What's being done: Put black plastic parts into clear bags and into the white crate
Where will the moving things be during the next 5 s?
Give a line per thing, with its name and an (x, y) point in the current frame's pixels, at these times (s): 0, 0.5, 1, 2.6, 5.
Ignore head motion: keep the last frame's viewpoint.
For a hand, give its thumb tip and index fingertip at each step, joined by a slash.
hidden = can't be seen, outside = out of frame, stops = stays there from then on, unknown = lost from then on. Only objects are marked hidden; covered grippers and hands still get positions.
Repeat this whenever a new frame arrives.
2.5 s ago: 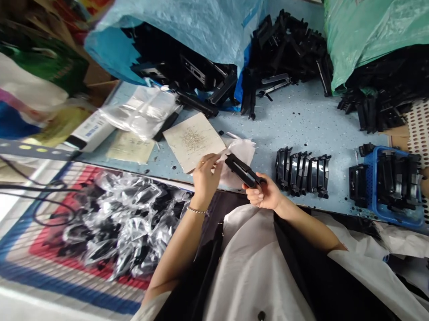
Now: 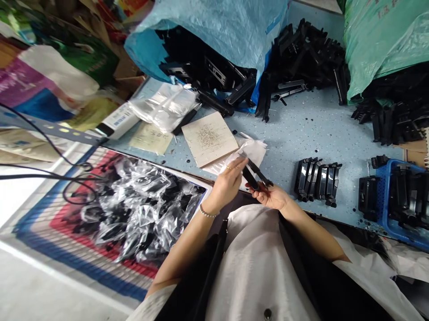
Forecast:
black plastic part: (253, 175) (212, 185) hidden hidden hidden
black plastic part: (302, 179) (302, 179) (286, 179) (239, 180) hidden
clear plastic bag: (241, 160) (202, 178) hidden hidden hidden
clear plastic bag: hidden hidden (246, 163) (235, 172) hidden
left hand: (241, 175)/(251, 161) (220, 210)/(226, 198) (230, 172)/(231, 170) (253, 212)/(265, 198) (250, 168)/(250, 170)
right hand: (254, 184)/(252, 185) (266, 192)/(257, 185) (298, 171)/(290, 170) (253, 194)/(251, 189) unknown

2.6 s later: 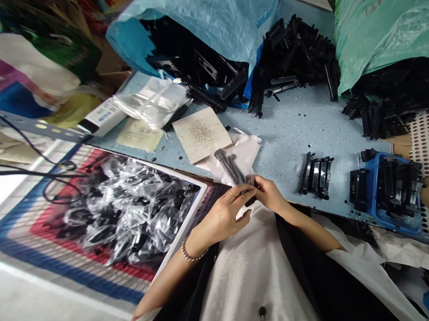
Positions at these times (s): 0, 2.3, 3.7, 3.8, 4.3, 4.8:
black plastic part: (316, 177) (316, 177) (252, 152) (255, 157) hidden hidden
black plastic part: (325, 178) (325, 178) (325, 178) (325, 178) (324, 178) (293, 168)
clear plastic bag: hidden (243, 156) (249, 152) (253, 156) hidden hidden
left hand: (248, 206)/(260, 192) (245, 164)/(245, 166) (254, 190)/(267, 175) (255, 192)/(266, 178) unknown

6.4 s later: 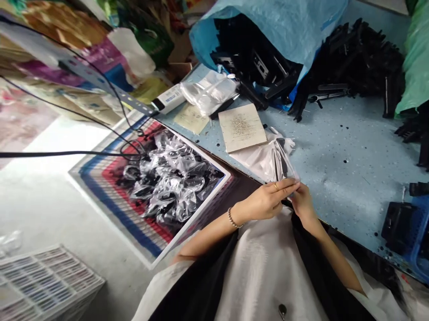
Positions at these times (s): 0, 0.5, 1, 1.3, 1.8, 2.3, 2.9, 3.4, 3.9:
black plastic part: (281, 165) (172, 174) hidden hidden hidden hidden hidden hidden hidden
black plastic part: hidden hidden (308, 96) (310, 90) (356, 153) (356, 153) (337, 186) (344, 192) (344, 192)
black plastic part: hidden hidden hidden hidden (358, 94) (358, 94) (336, 96) (342, 134) (338, 143)
clear plastic bag: (280, 160) (175, 169) hidden hidden hidden hidden hidden hidden hidden
left hand: (279, 197)/(301, 183) (184, 178)/(184, 178) (279, 149)/(281, 147) (312, 109)/(305, 94) (335, 150)/(330, 159) (346, 148)/(335, 158) (327, 182)/(333, 174) (339, 134)/(332, 137) (341, 138)/(335, 146)
right hand: (285, 183)/(284, 185) (282, 183)/(278, 180) (306, 179)/(301, 178) (309, 181)/(304, 180) (347, 155)/(344, 153) (320, 182)/(323, 184) (338, 98)/(330, 94) (361, 132)/(353, 127) (330, 164)/(328, 163)

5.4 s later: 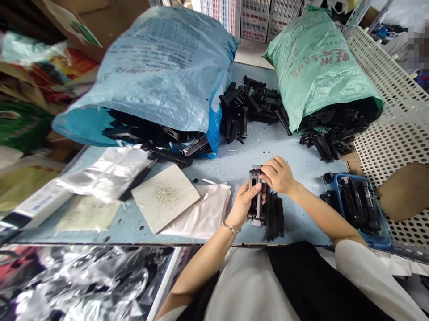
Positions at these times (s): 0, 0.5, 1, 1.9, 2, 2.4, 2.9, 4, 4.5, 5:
black plastic part: (280, 217) (280, 217) (280, 217) (280, 217) (280, 217) (280, 217) (280, 217) (280, 217) (285, 215) (296, 206)
black plastic part: (256, 195) (246, 190) (255, 205) (261, 208) stops
black plastic part: hidden hidden (243, 125) (247, 194) (241, 190) (235, 180) (249, 208) hidden (253, 207) (253, 207)
black plastic part: hidden hidden hidden (239, 136) (239, 136) (239, 136) (240, 130) (240, 193) (236, 229) (232, 268)
left hand: (261, 183)/(259, 185) (253, 180)/(250, 178) (256, 191)/(250, 181) (252, 182)/(251, 185) (247, 179)/(246, 181) unknown
right hand: (259, 176)/(261, 173) (249, 212)/(256, 214) (244, 132)/(247, 135) (253, 174)/(255, 177) (251, 179)/(252, 182) (248, 201)/(247, 206) (241, 136)/(240, 139) (247, 220)/(251, 211) (279, 216)/(273, 209) (258, 241)/(250, 233)

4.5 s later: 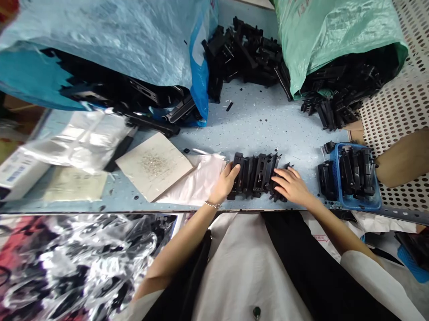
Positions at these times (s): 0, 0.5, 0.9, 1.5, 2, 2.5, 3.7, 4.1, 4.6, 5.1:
black plastic part: (282, 183) (290, 179) stops
black plastic part: (248, 175) (248, 175) (248, 175) (248, 175) (248, 175) (248, 175) (218, 184) (223, 180) (223, 183) (220, 189)
black plastic part: (230, 191) (228, 227) (235, 185) (204, 201) (209, 197) (163, 230) hidden hidden hidden hidden
clear plastic bag: hidden hidden (210, 177) (202, 178) (201, 178) (176, 209) hidden hidden hidden hidden
right hand: (276, 185)/(271, 179) (256, 206)/(247, 199) (254, 195)/(251, 191) (231, 194)/(223, 209) (231, 189)/(223, 205) (216, 226)/(207, 210) (227, 195)/(226, 198) (232, 194)/(228, 195) (232, 192)/(228, 194) (225, 197)/(219, 199)

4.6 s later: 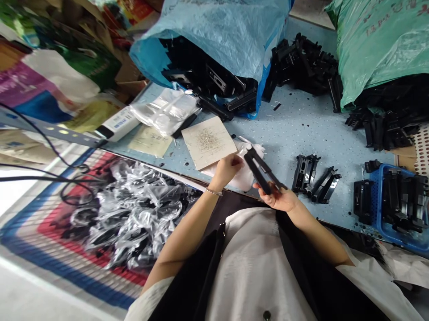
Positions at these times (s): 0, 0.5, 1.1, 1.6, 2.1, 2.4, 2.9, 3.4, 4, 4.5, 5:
black plastic part: (300, 174) (300, 174) (300, 174) (283, 180) (273, 173) (257, 168) (260, 175) (253, 175) (260, 176) (247, 171) hidden
black plastic part: (262, 172) (255, 178) (208, 192) hidden hidden hidden hidden hidden hidden hidden hidden
clear plastic bag: (244, 166) (242, 163) (203, 182) hidden hidden hidden hidden hidden hidden hidden hidden
left hand: (240, 164)/(241, 164) (234, 166)/(240, 154) (212, 209)/(217, 197) (176, 183)/(177, 185) (240, 166)/(238, 169) (235, 167)/(241, 166) (225, 173)/(236, 166) (241, 186)/(254, 169) (240, 192)/(250, 174) (250, 204)/(261, 190) unknown
right hand: (266, 183)/(263, 184) (257, 187)/(251, 187) (276, 187)/(265, 179) (295, 170)/(287, 166) (288, 176)/(279, 166) (271, 178)/(264, 182) (268, 179)/(262, 184) (257, 177)/(252, 182) (263, 184)/(258, 185) (256, 193)/(253, 187) (312, 164)/(301, 165)

